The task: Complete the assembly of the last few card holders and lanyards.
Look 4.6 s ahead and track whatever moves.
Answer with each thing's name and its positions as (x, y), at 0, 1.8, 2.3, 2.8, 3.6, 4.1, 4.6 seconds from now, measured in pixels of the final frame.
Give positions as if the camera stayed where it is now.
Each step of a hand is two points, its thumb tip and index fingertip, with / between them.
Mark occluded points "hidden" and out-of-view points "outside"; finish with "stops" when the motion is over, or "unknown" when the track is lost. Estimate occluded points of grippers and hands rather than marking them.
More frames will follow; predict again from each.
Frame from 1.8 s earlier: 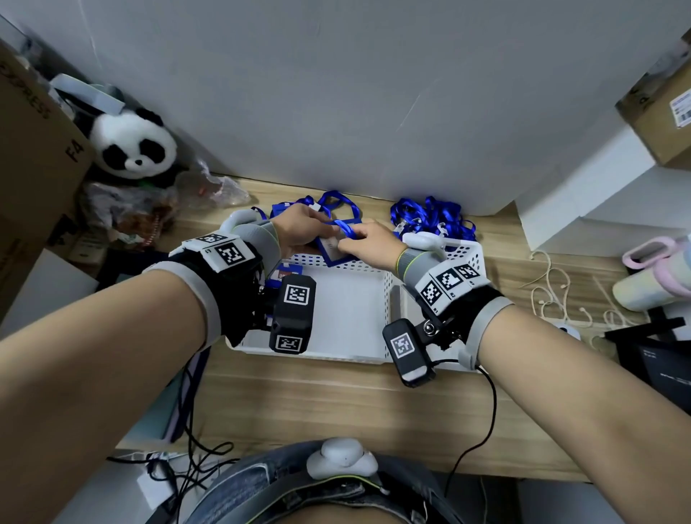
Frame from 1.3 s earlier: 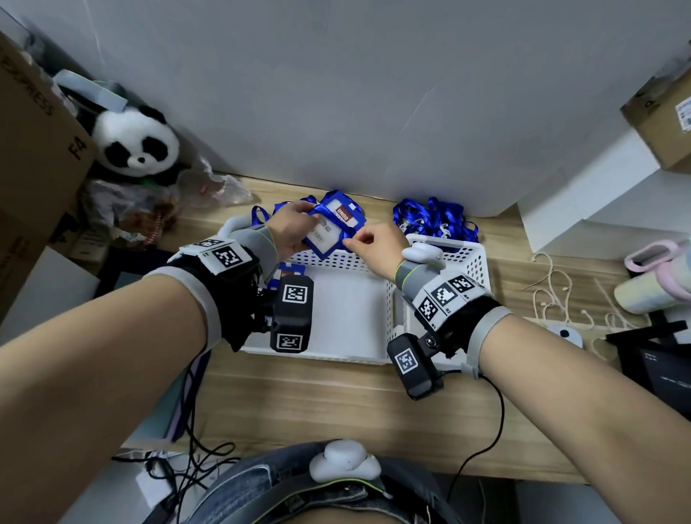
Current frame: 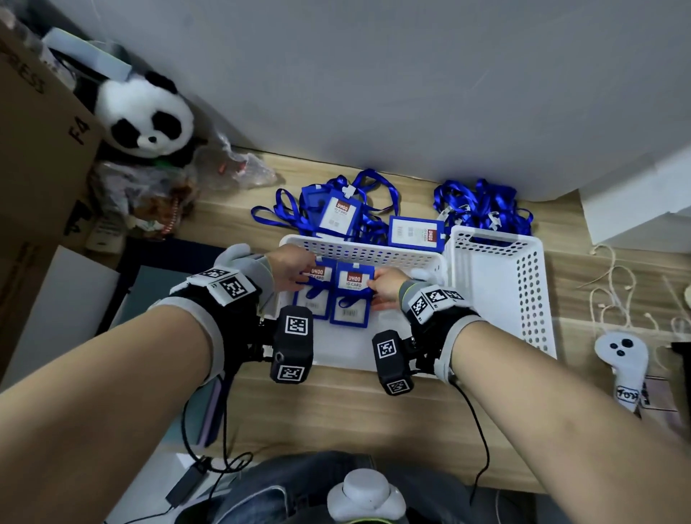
blue card holder with lanyard: (416, 233) (411, 234) (393, 239) (374, 176) (398, 212) (377, 211) (410, 202)
left hand: (312, 268)/(322, 264) (348, 203)/(356, 209) (367, 210)/(372, 211) (350, 175)/(352, 181) (370, 214)/(381, 194) (358, 206)/(353, 178) (385, 207)/(389, 181)
right hand: (366, 283)/(359, 282) (413, 231)/(408, 220) (399, 238)/(406, 233) (418, 169)/(396, 201) (421, 181)/(436, 202) (390, 217)/(399, 244) (427, 224)/(431, 228)

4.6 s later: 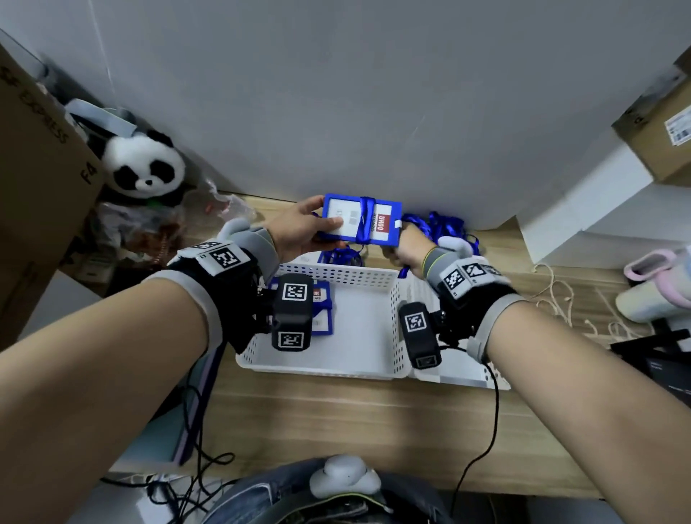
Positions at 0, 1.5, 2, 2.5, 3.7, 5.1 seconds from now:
blue card holder with lanyard: (363, 220) (342, 237) (337, 248) (334, 253) (324, 232) (351, 313)
left hand: (341, 223)/(344, 204) (347, 260)/(348, 242) (338, 267)/(341, 256) (333, 264)/(334, 252) (316, 244)/(314, 232) (307, 292)/(298, 290)
right hand: (380, 240)/(381, 240) (352, 233)/(345, 229) (337, 256)/(349, 255) (338, 258)/(353, 263) (333, 252)/(334, 251) (362, 307)/(356, 307)

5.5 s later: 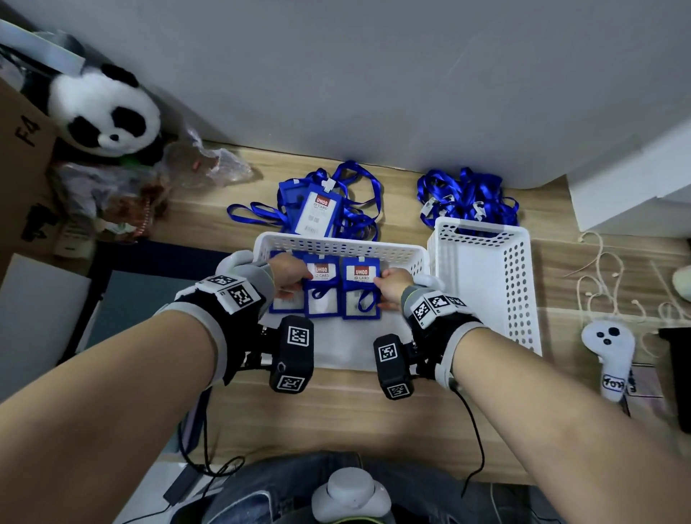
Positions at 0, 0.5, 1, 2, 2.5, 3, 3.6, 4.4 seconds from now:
blue card holder with lanyard: (316, 214) (316, 214) (316, 214) (331, 182) (344, 169) (342, 195) (356, 191) (361, 191)
left hand: (314, 274)/(310, 276) (318, 269)/(313, 275) (305, 203)/(313, 214) (307, 183)/(310, 180) (329, 163)/(319, 148) (332, 177)/(333, 164) (339, 177)/(334, 169) (344, 183)/(338, 172)
right hand: (373, 279)/(374, 281) (371, 275)/(378, 281) (353, 203)/(353, 212) (364, 194)/(360, 164) (349, 202)/(354, 227) (400, 118)/(406, 155) (367, 226)/(393, 257) (386, 219)/(391, 241)

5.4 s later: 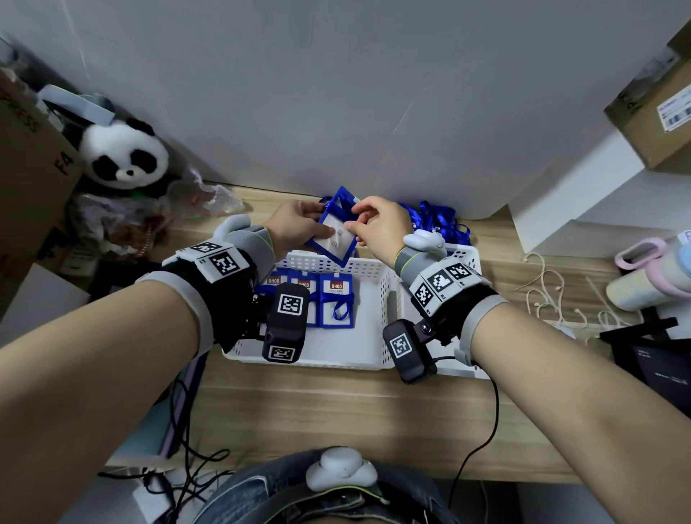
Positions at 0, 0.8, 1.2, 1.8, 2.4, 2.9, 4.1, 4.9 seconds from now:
blue card holder with lanyard: (337, 226) (338, 234) (343, 237) (334, 237) (337, 232) (325, 215) (355, 302) (363, 304)
left hand: (333, 232)/(330, 211) (336, 237)/(331, 217) (343, 239)/(339, 221) (330, 236)/(327, 219) (335, 234)/(328, 217) (317, 223)/(312, 209) (348, 295)/(349, 291) (334, 260)/(333, 264)
right hand: (344, 223)/(351, 213) (348, 228)/(352, 239) (340, 227)/(365, 239) (344, 235)/(340, 226) (343, 223)/(349, 235) (344, 216)/(351, 234) (390, 256)/(385, 258) (370, 240)/(362, 241)

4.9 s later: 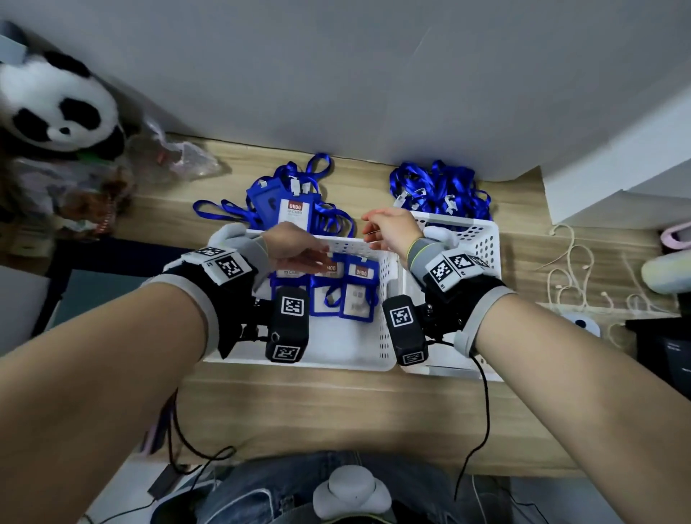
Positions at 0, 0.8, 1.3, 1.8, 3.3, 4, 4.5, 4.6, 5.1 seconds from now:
blue card holder with lanyard: (294, 215) (301, 219) (312, 213) (317, 196) (329, 151) (337, 140) (321, 196) (327, 196) (337, 199)
left hand: (325, 245)/(325, 248) (289, 214)/(284, 216) (308, 218)/(299, 224) (297, 176)/(295, 177) (300, 166)/(304, 141) (311, 163)/(313, 139) (318, 241)/(319, 196) (326, 241)/(328, 199) (341, 239)/(342, 206)
right hand: (370, 218)/(360, 220) (312, 216)/(312, 223) (324, 221)/(325, 225) (341, 198)/(340, 166) (341, 202)/(355, 228) (361, 184)/(371, 207) (338, 166)/(347, 201) (334, 171)/(340, 200) (348, 180)/(339, 174)

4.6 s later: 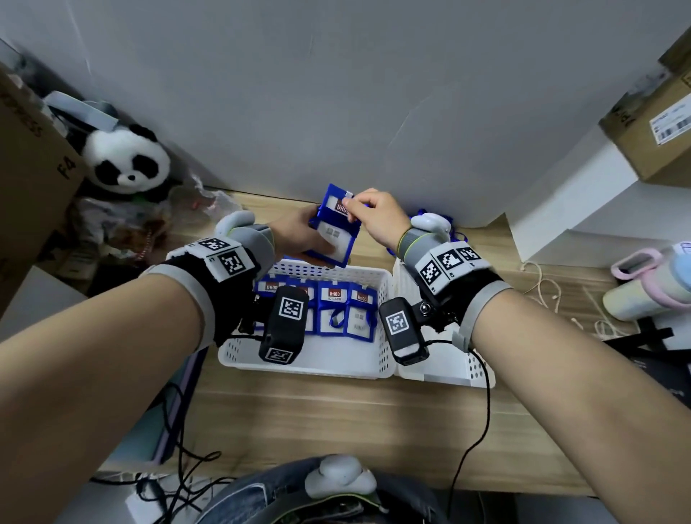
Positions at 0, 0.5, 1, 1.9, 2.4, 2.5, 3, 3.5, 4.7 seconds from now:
blue card holder with lanyard: (335, 225) (343, 228) (333, 231) (332, 234) (312, 220) (303, 219) (306, 268) (272, 332) (262, 338)
left hand: (336, 252)/(337, 223) (348, 249)/(348, 228) (335, 250)/(342, 234) (326, 248)/(332, 245) (309, 237)/(306, 223) (304, 241)/(302, 225) (291, 285)/(296, 264) (253, 271)/(268, 266) (274, 238)/(277, 242)
right hand: (342, 202)/(347, 220) (353, 209)/(346, 206) (346, 225)/(335, 216) (340, 227)/(337, 220) (339, 245)/(336, 252) (338, 261)/(335, 269) (324, 261)/(324, 260) (285, 313)/(287, 316) (314, 242)/(311, 242)

